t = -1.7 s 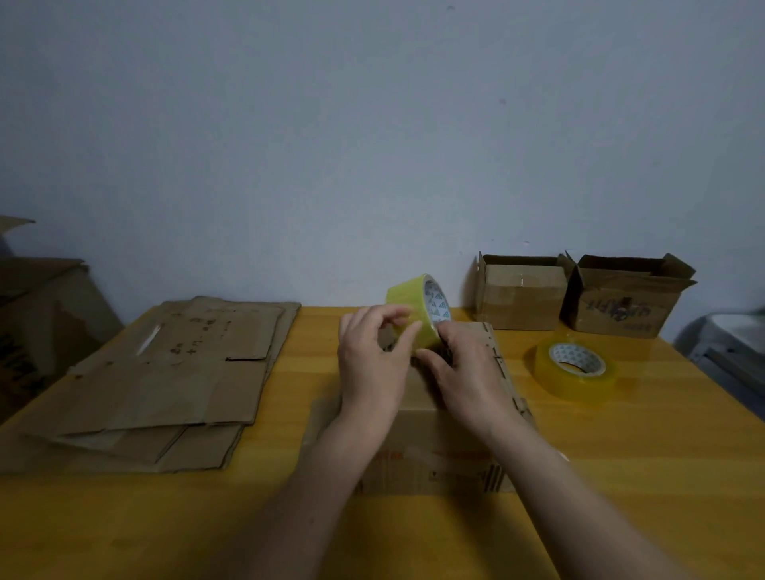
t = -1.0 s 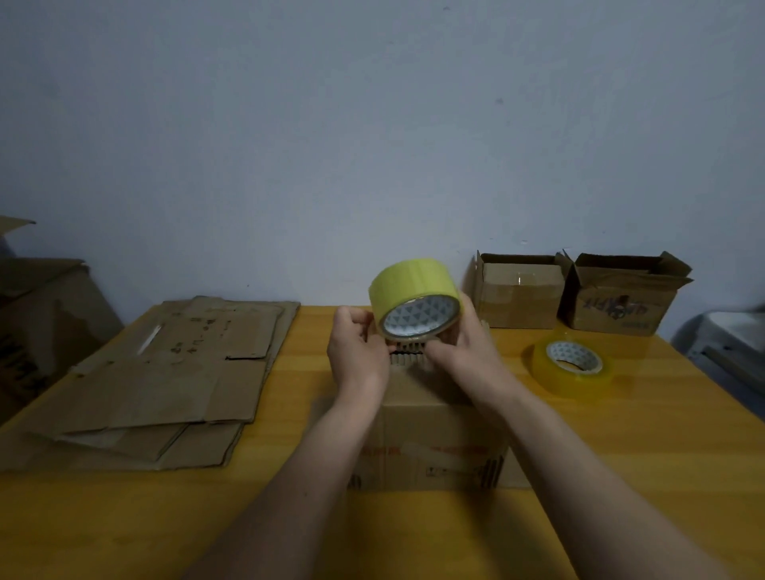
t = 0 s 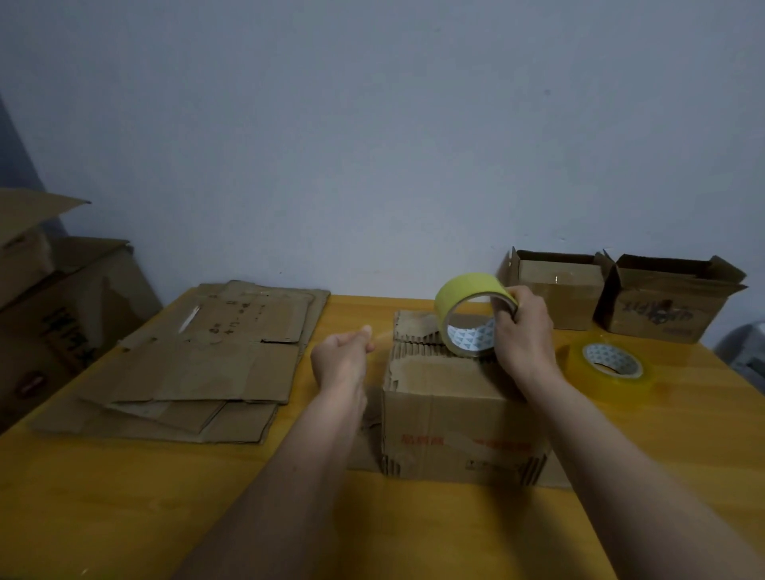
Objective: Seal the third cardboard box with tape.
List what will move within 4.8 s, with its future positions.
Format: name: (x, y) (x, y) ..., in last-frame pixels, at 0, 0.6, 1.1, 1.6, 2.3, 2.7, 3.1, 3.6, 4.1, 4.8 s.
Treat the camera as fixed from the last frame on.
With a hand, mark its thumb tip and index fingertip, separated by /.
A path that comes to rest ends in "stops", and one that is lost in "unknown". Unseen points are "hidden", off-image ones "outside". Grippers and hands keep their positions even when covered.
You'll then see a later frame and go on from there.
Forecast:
yellow packing tape roll: (476, 315) (472, 318) (471, 319) (563, 323) (575, 374) (576, 375) (586, 370) stops
left hand: (367, 327)/(367, 335) (376, 362)/(380, 364) (478, 409)/(423, 307) (482, 409)/(427, 311) (473, 408)/(432, 320) (475, 372)/(428, 323) (384, 340)/(390, 348) (398, 350)/(398, 358) (385, 359)/(392, 358) (367, 369)/(369, 357)
right hand: (502, 300)/(494, 294) (493, 310)/(491, 309) (496, 318)/(494, 313) (602, 319)/(569, 275) (599, 368)/(569, 332) (565, 357)/(561, 312) (438, 366)/(443, 332) (430, 363)/(412, 335) (430, 363)/(410, 337) (425, 364)/(405, 338)

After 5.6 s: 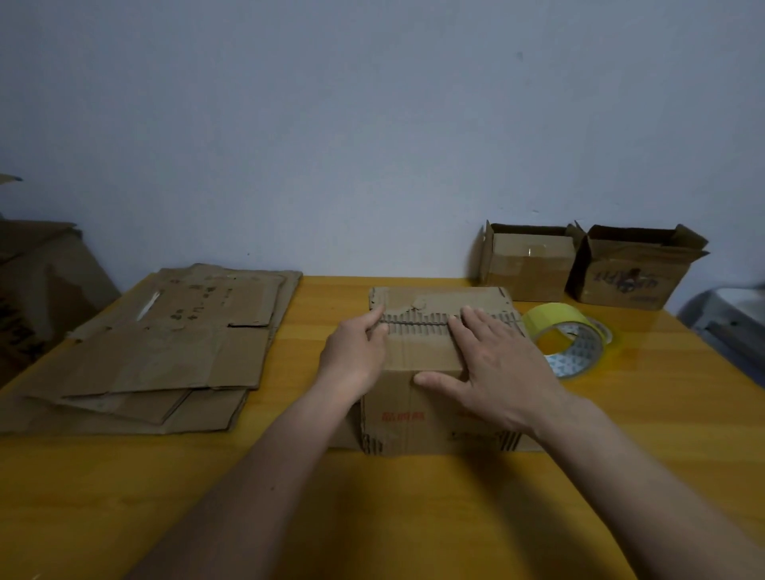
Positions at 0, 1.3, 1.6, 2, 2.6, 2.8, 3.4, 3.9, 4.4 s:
brown cardboard box with red print: (446, 372) (416, 356) (413, 354) (412, 354) (444, 344) stops
yellow packing tape roll: (563, 341) (524, 379) (393, 395) (431, 386) (431, 386) (431, 386) (431, 386) (439, 390) (429, 460)
left hand: (386, 319)/(382, 294) (474, 370)/(453, 305) (386, 345)/(427, 330) (394, 334)/(405, 333) (417, 326)/(428, 343) (414, 332)/(437, 320) (412, 325)/(422, 301) (451, 374)/(411, 347) (445, 408)/(395, 377)
right hand: (419, 368)/(447, 307) (468, 383)/(465, 320) (448, 340)/(432, 325) (413, 318)/(400, 309) (397, 278)/(409, 266) (404, 263)/(415, 274) (424, 311)/(416, 285) (430, 333)/(418, 304) (433, 334)/(428, 293)

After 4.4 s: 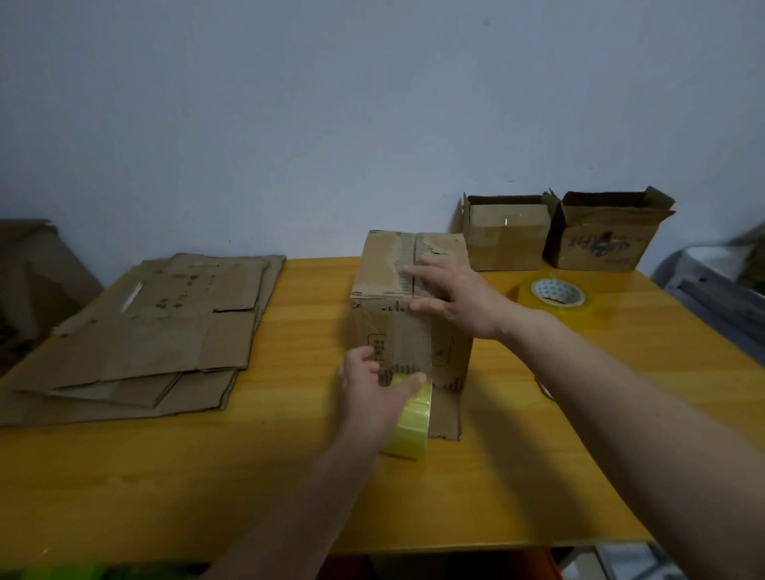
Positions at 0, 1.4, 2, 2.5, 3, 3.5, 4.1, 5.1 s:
yellow packing tape roll: (406, 416) (438, 403) (440, 404) (440, 403) (429, 398) (433, 417) (431, 424) (405, 421)
small white box cutter: (545, 387) (440, 321) (505, 360) (493, 385) stops
left hand: (423, 370)/(376, 346) (429, 336)/(424, 336) (436, 337)/(430, 343) (435, 337)/(432, 342) (418, 359)/(413, 347) (425, 378)/(423, 358) (413, 360)/(403, 339) (408, 360)/(412, 328)
right hand: (409, 302)/(403, 264) (451, 332)/(441, 315) (509, 360)/(510, 348) (440, 314)/(445, 274) (432, 326)/(417, 263) (427, 379)/(424, 373) (423, 396)/(429, 343) (415, 375)/(415, 367)

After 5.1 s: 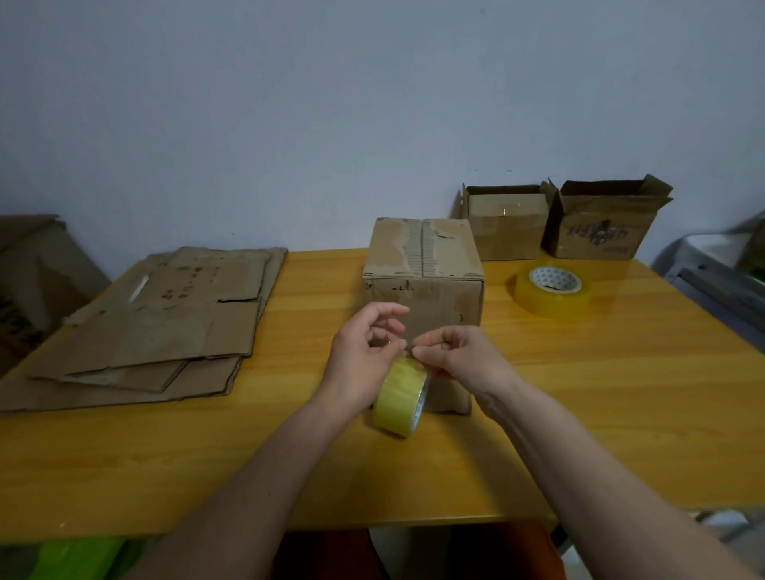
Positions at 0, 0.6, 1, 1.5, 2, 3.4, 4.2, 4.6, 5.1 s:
yellow packing tape roll: (400, 397) (404, 392) (395, 389) (411, 389) (419, 389) (533, 376) (575, 404) (595, 417) (595, 417)
left hand: (405, 342)/(409, 310) (398, 355)/(401, 300) (400, 356)/(396, 303) (399, 350)/(386, 311) (409, 348)/(409, 332) (486, 334)/(501, 321) (394, 304)/(384, 283) (409, 288)/(405, 273) (412, 288)/(413, 278)
right hand: (412, 356)/(412, 350) (407, 334)/(406, 338) (405, 337)/(405, 347) (413, 327)/(415, 339) (422, 325)/(424, 343) (523, 374)/(522, 333) (396, 294)/(399, 259) (438, 258)/(413, 253) (392, 252)/(397, 231)

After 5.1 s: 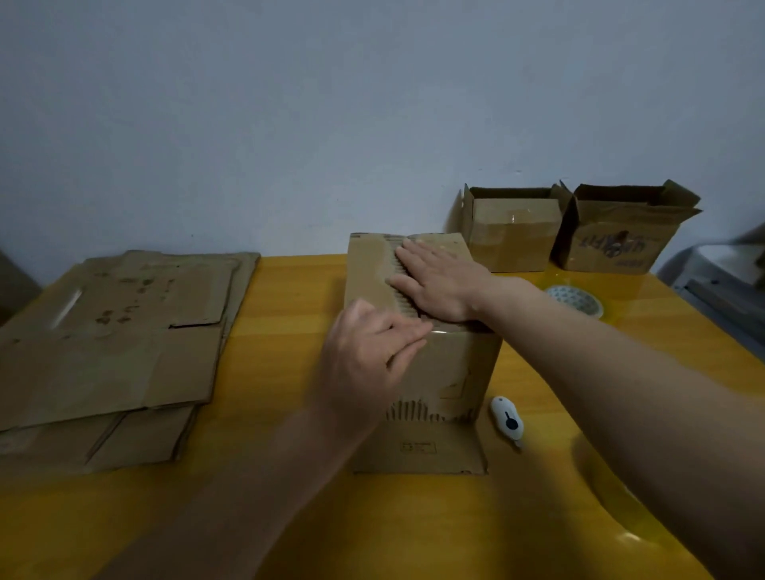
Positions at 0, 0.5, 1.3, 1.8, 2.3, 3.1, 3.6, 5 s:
yellow packing tape roll: (631, 490) (631, 490) (631, 490) (629, 470) (557, 459) (451, 450) (443, 445) (561, 341)
left hand: (421, 332)/(422, 319) (431, 336)/(425, 319) (500, 377)/(498, 350) (591, 517)/(584, 446) (592, 519)/(563, 440) (431, 466)/(429, 483) (443, 473)/(435, 466) (343, 362)/(340, 373)
right hand: (392, 276)/(396, 246) (377, 227)/(394, 248) (549, 336)/(525, 323) (676, 542)/(640, 479) (580, 492)/(597, 480) (453, 485)/(449, 457) (446, 468)/(433, 426) (611, 370)/(593, 320)

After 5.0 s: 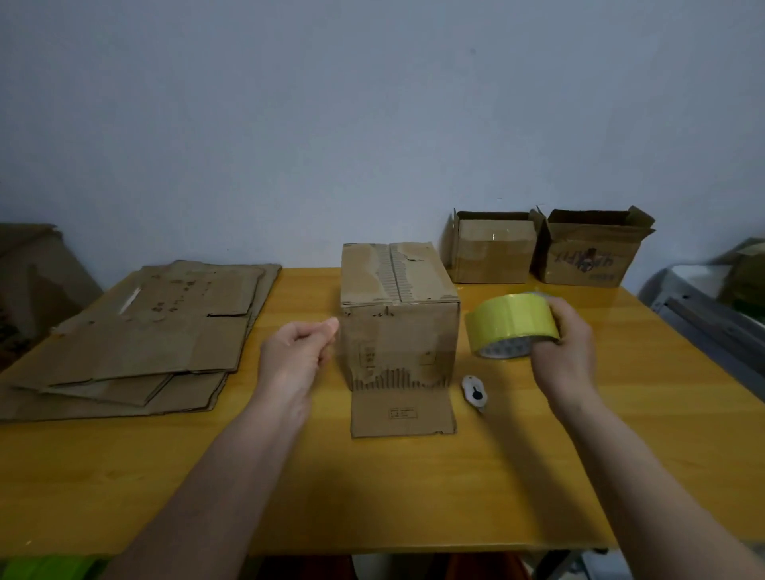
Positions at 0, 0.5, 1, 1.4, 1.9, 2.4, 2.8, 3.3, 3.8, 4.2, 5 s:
brown cardboard box with red print: (398, 318) (398, 318) (398, 318) (387, 314) (374, 308) (387, 309) (410, 318) stops
yellow packing tape roll: (513, 325) (520, 298) (488, 319) (476, 324) (420, 343) (387, 365) (354, 369) (342, 362) (345, 391) (350, 392) (357, 390)
small white box cutter: (475, 391) (475, 391) (475, 391) (475, 391) (475, 391) (475, 391) (457, 397) (380, 279) (373, 293) (369, 299) (362, 328)
left hand: (335, 322)/(333, 330) (330, 281)/(324, 296) (336, 304)/(330, 314) (323, 302)/(297, 323) (335, 258)/(315, 293) (390, 314)/(362, 276) (378, 324)/(393, 290) (348, 298)/(315, 254) (367, 363)/(358, 372) (366, 357)/(346, 336) (366, 342)/(346, 321)
right hand: (539, 339)/(524, 300) (552, 303)/(535, 281) (510, 318)/(502, 301) (495, 327)/(491, 315) (432, 321)/(430, 338) (464, 373)/(460, 363) (451, 408)/(428, 388) (376, 271)/(383, 289) (368, 289)/(379, 295) (364, 295)/(376, 302) (358, 326)/(365, 317)

